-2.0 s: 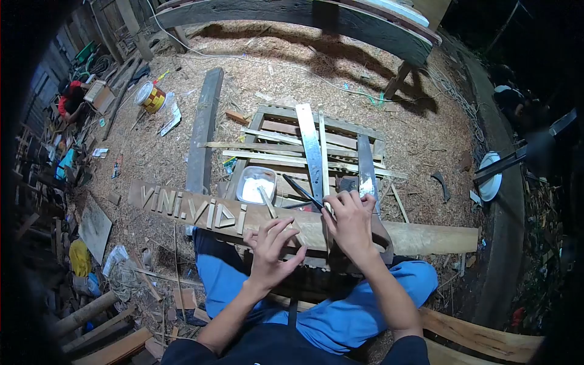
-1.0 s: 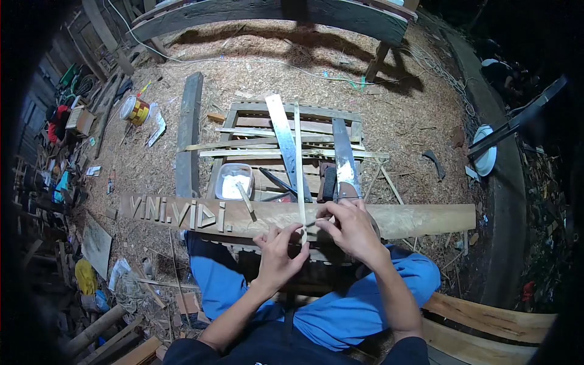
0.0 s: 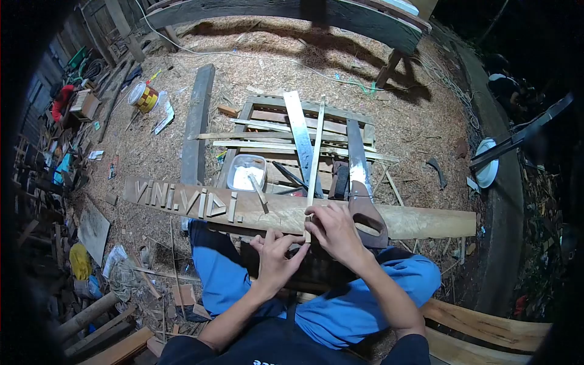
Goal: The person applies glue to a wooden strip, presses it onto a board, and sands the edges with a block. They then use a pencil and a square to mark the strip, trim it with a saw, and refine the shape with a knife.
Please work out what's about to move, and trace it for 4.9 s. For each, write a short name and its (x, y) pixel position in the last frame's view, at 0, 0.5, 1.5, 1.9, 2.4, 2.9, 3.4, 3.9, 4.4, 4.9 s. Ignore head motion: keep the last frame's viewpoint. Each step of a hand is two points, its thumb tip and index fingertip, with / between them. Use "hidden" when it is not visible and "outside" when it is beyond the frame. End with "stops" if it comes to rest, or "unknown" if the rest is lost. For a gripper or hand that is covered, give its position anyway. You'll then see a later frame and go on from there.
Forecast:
left hand: (308, 246)/(303, 239) (308, 248)/(305, 236) (296, 244)/(293, 232) (304, 246)/(300, 235) (303, 247)/(299, 236) (293, 245)/(290, 232) (293, 243)/(291, 231) (292, 242)/(286, 227) (291, 243)/(288, 234) (292, 245)/(289, 237)
right hand: (307, 223)/(309, 211) (309, 225)/(311, 211) (310, 222)/(312, 208) (307, 223)/(309, 214) (306, 226)/(303, 215) (302, 235)/(295, 222) (296, 232)/(300, 215) (306, 223)/(301, 216) (303, 228)/(297, 223) (301, 226)/(292, 220)

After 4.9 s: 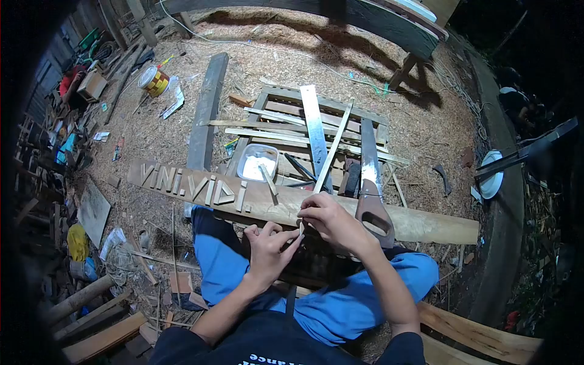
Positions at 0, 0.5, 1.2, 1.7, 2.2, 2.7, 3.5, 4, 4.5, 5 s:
long thin pale wooden strip: (326, 169) (325, 166) (325, 169) (327, 170) (328, 170) (336, 172) (385, 228) stops
left hand: (300, 239)/(297, 231) (301, 239)/(299, 233) (298, 238)/(295, 233) (299, 233)/(294, 223) (300, 231)/(295, 219) (293, 229)/(288, 221) (308, 219)/(312, 210) (311, 220)/(313, 205) (312, 227)/(314, 213) (314, 227)/(321, 213)
right hand: (310, 220)/(302, 213) (316, 223)/(302, 218) (314, 216)/(306, 211) (316, 220)/(301, 208) (314, 218)/(301, 208) (309, 213)/(297, 205) (331, 221)/(327, 206) (336, 225)/(333, 211) (332, 227)/(330, 215) (330, 225)/(328, 213)

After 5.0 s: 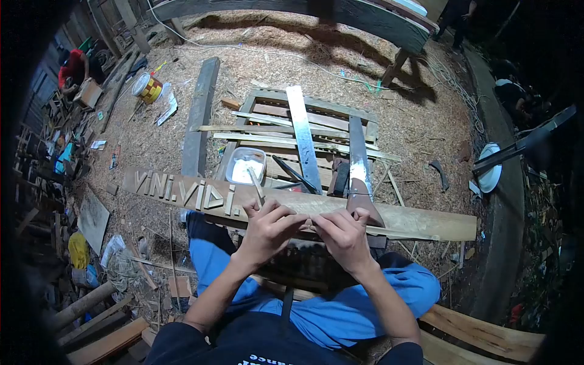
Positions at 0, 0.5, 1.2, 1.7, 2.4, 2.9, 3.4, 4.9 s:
long thin pale wooden strip: (372, 231) (373, 227) (372, 226) (372, 226) (370, 227) (361, 226) (366, 226) (375, 232)
left hand: (301, 229)/(307, 214) (295, 222)/(301, 209) (295, 223)/(302, 210) (294, 222)/(301, 210) (292, 225)/(300, 213) (298, 224)/(290, 204) (293, 218)/(290, 201) (288, 222)/(300, 213)

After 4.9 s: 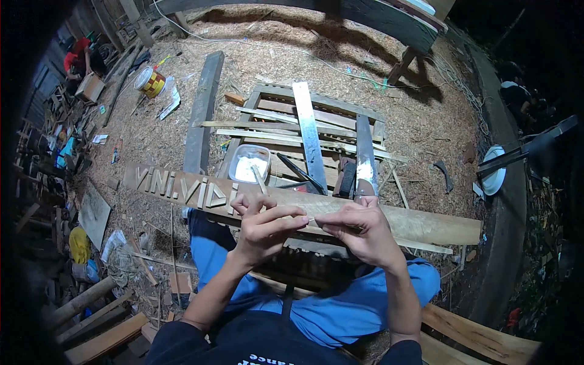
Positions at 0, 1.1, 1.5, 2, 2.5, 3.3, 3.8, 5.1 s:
long thin pale wooden strip: (381, 237) (386, 231) (385, 232) (387, 234) (386, 233) (385, 231) (386, 230) (378, 226)
left hand: (293, 224)/(306, 215) (302, 223)/(310, 215) (301, 226)/(308, 217) (302, 225)/(304, 213) (302, 227)/(302, 216) (299, 226)/(302, 214) (303, 220)/(303, 209) (308, 230)/(303, 207)

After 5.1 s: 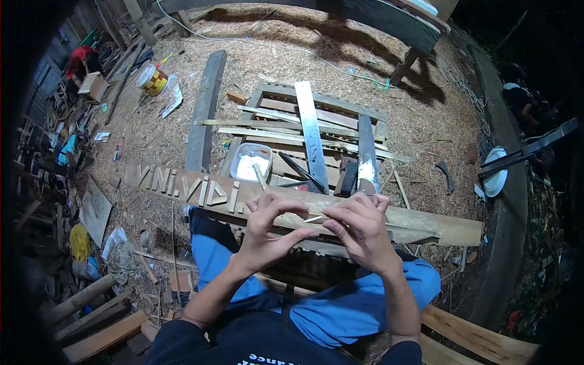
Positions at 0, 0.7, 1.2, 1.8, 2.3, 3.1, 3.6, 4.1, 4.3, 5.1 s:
left hand: (309, 229)/(304, 206) (299, 221)/(301, 210) (300, 221)/(298, 212) (295, 208)/(298, 202) (294, 209)/(293, 197) (291, 219)/(298, 208) stops

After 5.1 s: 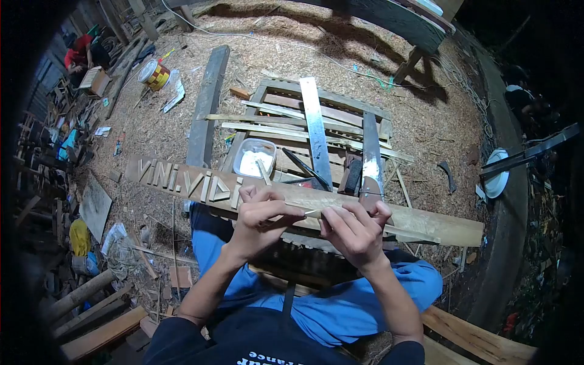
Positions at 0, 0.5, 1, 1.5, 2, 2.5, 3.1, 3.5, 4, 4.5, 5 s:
long thin pale wooden strip: (382, 227) (383, 227) (382, 228) (382, 228) (383, 229) (382, 230) (399, 226) (416, 213) (420, 208) (421, 203) (409, 207)
slim black knife: (300, 165) (300, 165) (300, 165) (300, 165) (300, 165) (300, 165) (300, 165) (300, 165) (320, 167) (343, 169) (331, 186)
left hand: (295, 219)/(302, 210) (302, 220)/(298, 197) (296, 218)/(301, 210) (299, 220)/(302, 210) (304, 221)/(293, 188) (305, 225)/(294, 196) (312, 211)/(309, 188) (314, 182)/(323, 169) (314, 171)/(321, 161) (347, 177)/(346, 161) (332, 191)/(339, 167)
right hand: (326, 217)/(328, 208) (326, 217)/(329, 208) (325, 218)/(328, 209) (325, 218)/(327, 209) (324, 219)/(327, 209) (318, 224)/(324, 214) (341, 211)/(345, 205) (365, 186)/(369, 183) (372, 178)/(376, 175) (381, 165)/(389, 159) (360, 173)/(368, 164)

